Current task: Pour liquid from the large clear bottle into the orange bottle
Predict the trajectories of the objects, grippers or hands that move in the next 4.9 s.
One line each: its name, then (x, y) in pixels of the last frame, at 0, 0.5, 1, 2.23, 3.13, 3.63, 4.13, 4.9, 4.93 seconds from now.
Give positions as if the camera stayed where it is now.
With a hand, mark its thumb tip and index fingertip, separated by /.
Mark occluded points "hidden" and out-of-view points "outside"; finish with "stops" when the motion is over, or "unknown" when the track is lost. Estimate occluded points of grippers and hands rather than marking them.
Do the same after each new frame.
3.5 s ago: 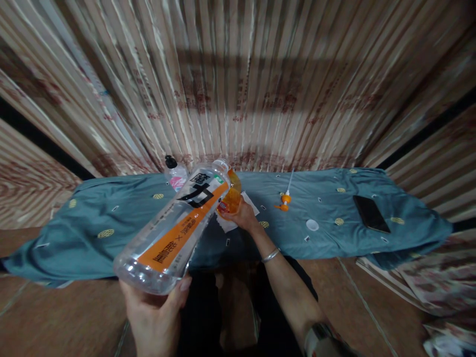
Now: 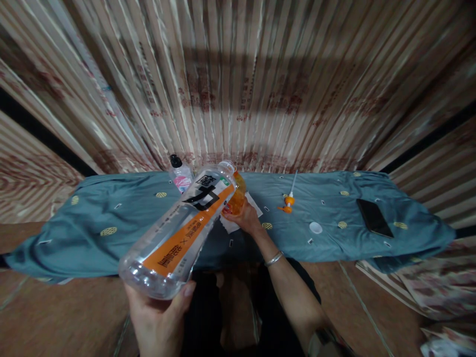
left hand: (188, 267)/(152, 254) (191, 267)/(159, 255) (188, 266)/(155, 252) (191, 273)/(159, 261) (190, 272)/(156, 258) stops

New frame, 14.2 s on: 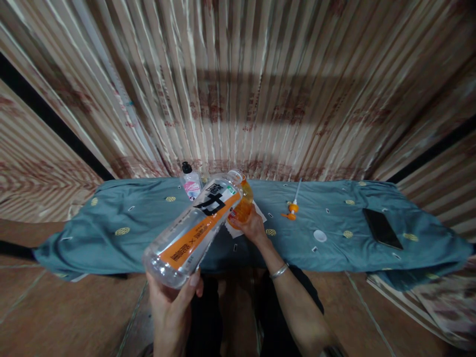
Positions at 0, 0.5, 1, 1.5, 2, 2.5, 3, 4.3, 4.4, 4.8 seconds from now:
large clear bottle with orange label: (195, 229) (196, 225) (191, 228) (191, 228) (188, 229) (185, 230) (186, 231) (193, 233) stops
left hand: (201, 266)/(172, 248) (180, 258)/(178, 244) (177, 258)/(174, 242) (173, 258)/(172, 243) (165, 261)/(165, 245) (167, 262)/(164, 244) (171, 263)/(166, 243) (187, 268)/(166, 251) stops

